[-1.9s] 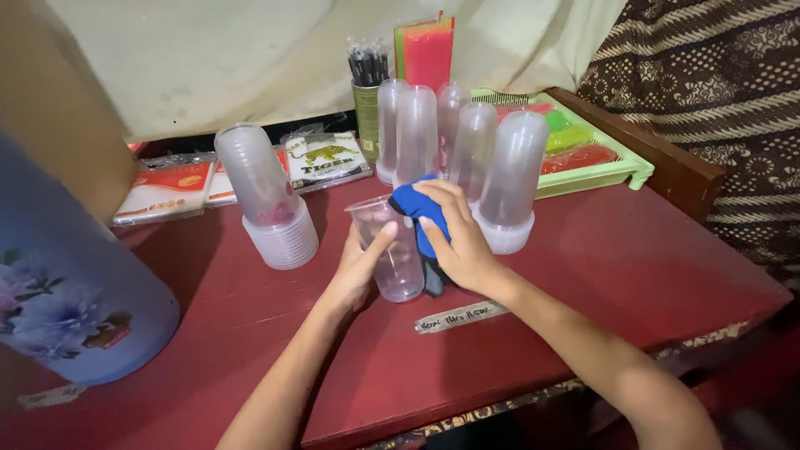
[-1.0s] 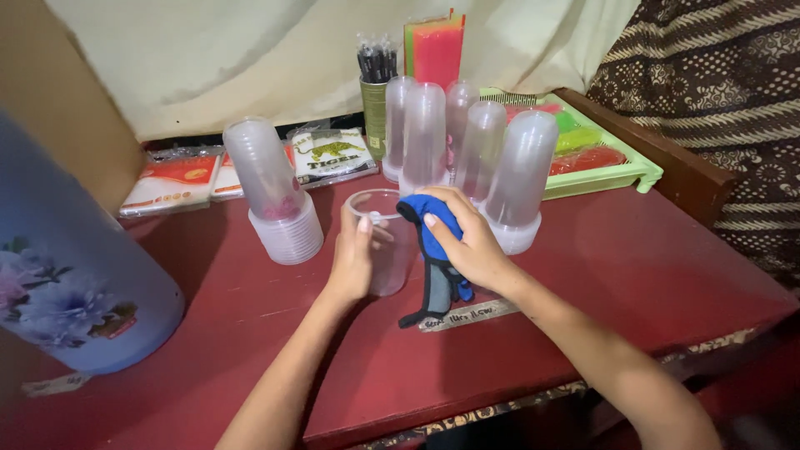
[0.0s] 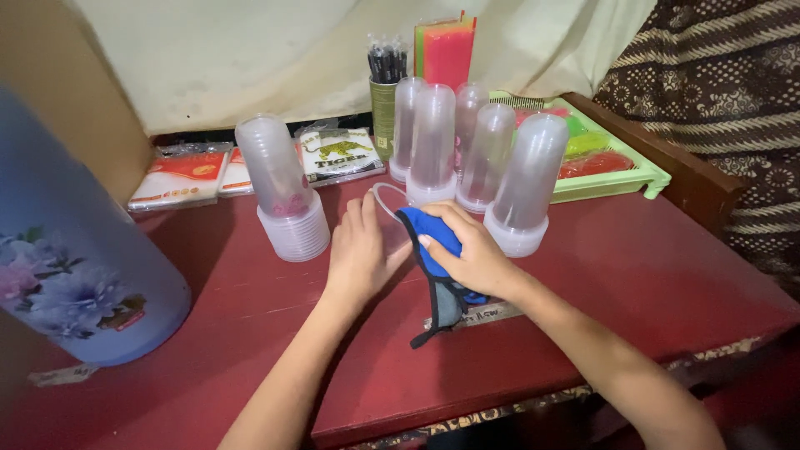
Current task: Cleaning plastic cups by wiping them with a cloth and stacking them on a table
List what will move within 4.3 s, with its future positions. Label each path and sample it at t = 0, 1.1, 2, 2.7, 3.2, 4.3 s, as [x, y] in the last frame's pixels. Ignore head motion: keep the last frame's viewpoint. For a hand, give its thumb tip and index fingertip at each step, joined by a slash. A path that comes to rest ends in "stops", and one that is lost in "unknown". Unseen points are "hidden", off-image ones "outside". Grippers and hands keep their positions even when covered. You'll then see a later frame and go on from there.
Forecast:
clear plastic cup with pink sticker: [390, 222] [384, 244] [373, 215] [375, 228] [364, 218] [402, 229]
blue and grey cleaning cloth: [438, 265] [435, 250] [392, 261] [418, 283] [423, 313] [423, 320]
left hand: [411, 243]/[371, 192] [378, 207]/[399, 238] [367, 201]/[398, 214] [352, 213]/[388, 229] [339, 206]/[371, 220] [373, 210]/[380, 213]
right hand: [425, 240]/[418, 215] [425, 238]/[425, 218] [396, 287]/[369, 267] [404, 301]/[387, 297] [406, 334]/[380, 278] [409, 246]/[429, 209]

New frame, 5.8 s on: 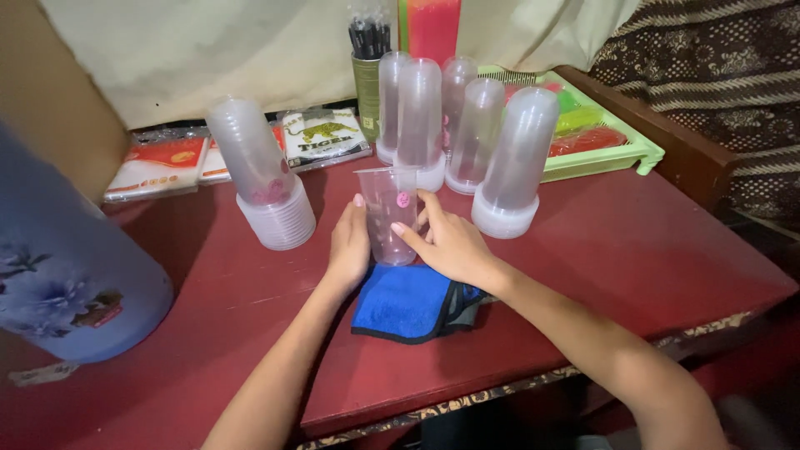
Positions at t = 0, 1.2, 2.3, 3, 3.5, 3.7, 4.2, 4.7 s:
left hand: [359, 193]/[375, 203] [358, 196]/[375, 202] [361, 198]/[368, 200] [362, 195]/[373, 200] [363, 194]/[373, 196] [360, 199]/[377, 203] [354, 203]/[387, 217] [351, 212]/[385, 226]

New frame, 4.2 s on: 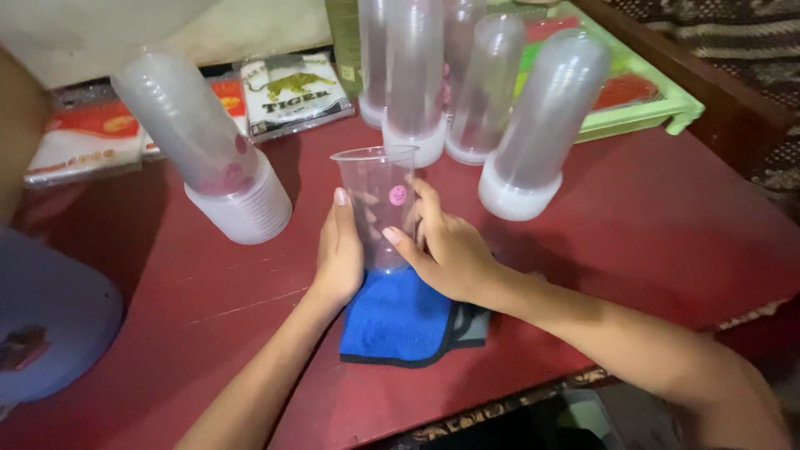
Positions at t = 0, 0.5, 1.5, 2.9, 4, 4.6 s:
clear plastic cup with pink sticker: [381, 207] [385, 221] [378, 220] [367, 204] [372, 175] [383, 133]
left hand: [334, 194]/[376, 205] [333, 204]/[374, 216] [328, 202]/[370, 214] [362, 212]/[350, 199] [358, 217]/[375, 192] [276, 164]/[134, 156]
right hand: [392, 235]/[410, 185] [388, 244]/[406, 194] [388, 243]/[405, 192] [380, 267]/[405, 185] [403, 218]/[414, 174] [414, 177]/[439, 107]

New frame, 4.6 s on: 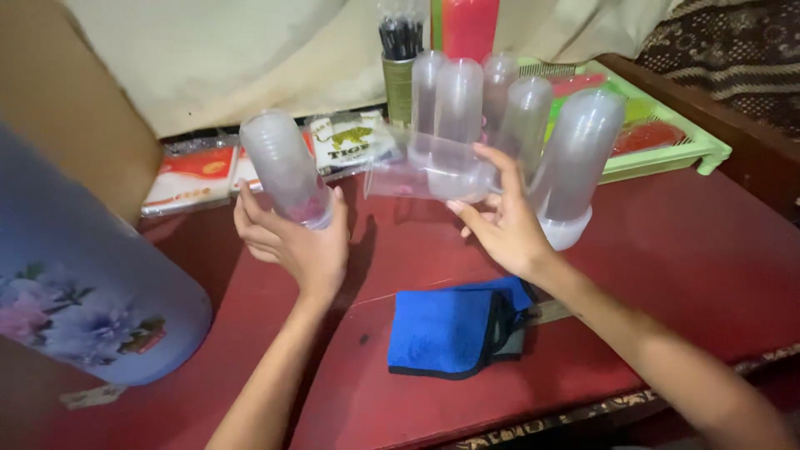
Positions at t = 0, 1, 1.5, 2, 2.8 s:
clear plastic cup with pink sticker: [429, 169] [276, 140] [292, 164] [288, 162] [260, 70]
left hand: [343, 192]/[242, 184] [332, 204]/[278, 209] [345, 205]/[260, 206] [344, 207]/[270, 202] [311, 222]/[274, 200]
right hand: [458, 203]/[479, 147] [268, 85]/[266, 61] [270, 102]/[294, 38] [272, 151]/[283, 76] [189, 42]/outside

